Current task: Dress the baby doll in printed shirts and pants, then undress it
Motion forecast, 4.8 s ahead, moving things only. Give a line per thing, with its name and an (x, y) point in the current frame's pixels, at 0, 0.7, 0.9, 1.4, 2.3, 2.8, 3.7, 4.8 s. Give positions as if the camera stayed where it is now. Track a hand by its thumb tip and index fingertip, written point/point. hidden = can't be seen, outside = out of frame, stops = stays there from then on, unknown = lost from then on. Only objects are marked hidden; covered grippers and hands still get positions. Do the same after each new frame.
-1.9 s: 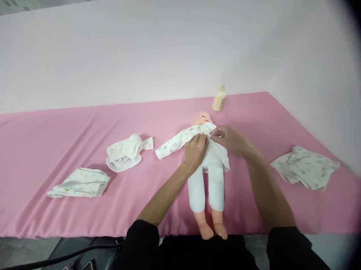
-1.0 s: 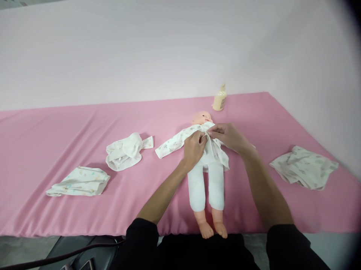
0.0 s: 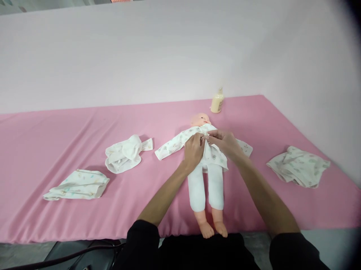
left hand: (203, 139)/(203, 140) (204, 140)/(205, 142) (205, 141)/(206, 143) (205, 139)/(205, 143) (202, 139)/(203, 142) (203, 136)/(204, 142) (204, 137)/(203, 143) (181, 172)/(185, 164)
right hand: (206, 138)/(206, 136) (211, 140)/(207, 136) (211, 140)/(207, 137) (208, 137)/(205, 136) (206, 135)/(203, 135) (207, 139)/(202, 138) (207, 145)/(203, 142) (225, 168)/(219, 159)

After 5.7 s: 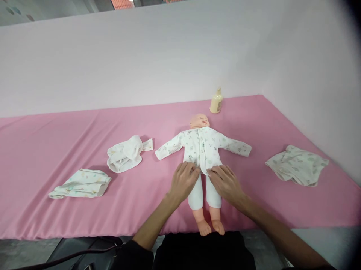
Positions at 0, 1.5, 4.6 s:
white green-printed baby pants: (298, 166) (282, 156) (202, 179)
left hand: (194, 171)/(197, 173) (190, 175)/(187, 164) (150, 142)/(148, 128)
right hand: (213, 175)/(206, 175) (292, 159)/(297, 155) unknown

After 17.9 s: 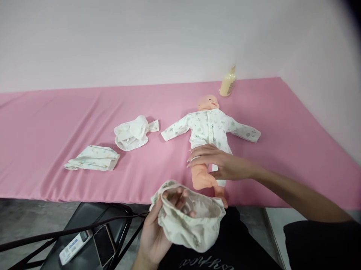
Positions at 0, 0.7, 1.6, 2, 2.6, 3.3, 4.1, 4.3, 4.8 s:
white green-printed baby pants: (188, 218) (191, 205) (188, 203) (186, 203) (186, 202) (188, 195) (189, 195) (189, 194) (190, 191)
baby doll with white cloth body: (210, 144) (209, 148) (206, 149) stops
left hand: (167, 197)/(168, 194) (194, 194)/(189, 176) (188, 188)/(182, 175) (187, 188)/(181, 174) (180, 188)/(177, 174) (180, 186)/(184, 177) (183, 191)/(182, 175) (183, 192)/(183, 176) (180, 195)/(185, 179)
right hand: (203, 177)/(189, 169) (194, 181)/(185, 179) (192, 195)/(186, 180) (191, 208)/(195, 200) (195, 205)/(192, 201) (188, 202)/(186, 182) (198, 183)/(200, 182) (199, 178)/(196, 179) (203, 172)/(195, 167)

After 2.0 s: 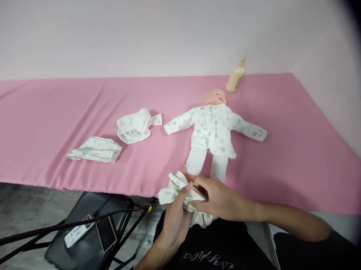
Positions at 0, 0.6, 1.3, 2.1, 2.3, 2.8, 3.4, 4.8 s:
white green-printed baby pants: (188, 199) (188, 197) (190, 191) (191, 190) (190, 190) (192, 186) (195, 183) (196, 183)
left hand: (189, 184)/(183, 169) (182, 183)/(179, 169) (182, 182)/(186, 172) (185, 187)/(184, 171) (185, 187)/(185, 171) (182, 190)/(187, 175) (189, 207)/(189, 202) (193, 199)/(198, 190)
right hand: (193, 204)/(196, 196) (197, 201)/(194, 197) (190, 197)/(188, 177) (200, 179)/(203, 178) (201, 174)/(198, 175) (206, 168)/(197, 163) (206, 162)/(202, 157) (203, 174)/(201, 161)

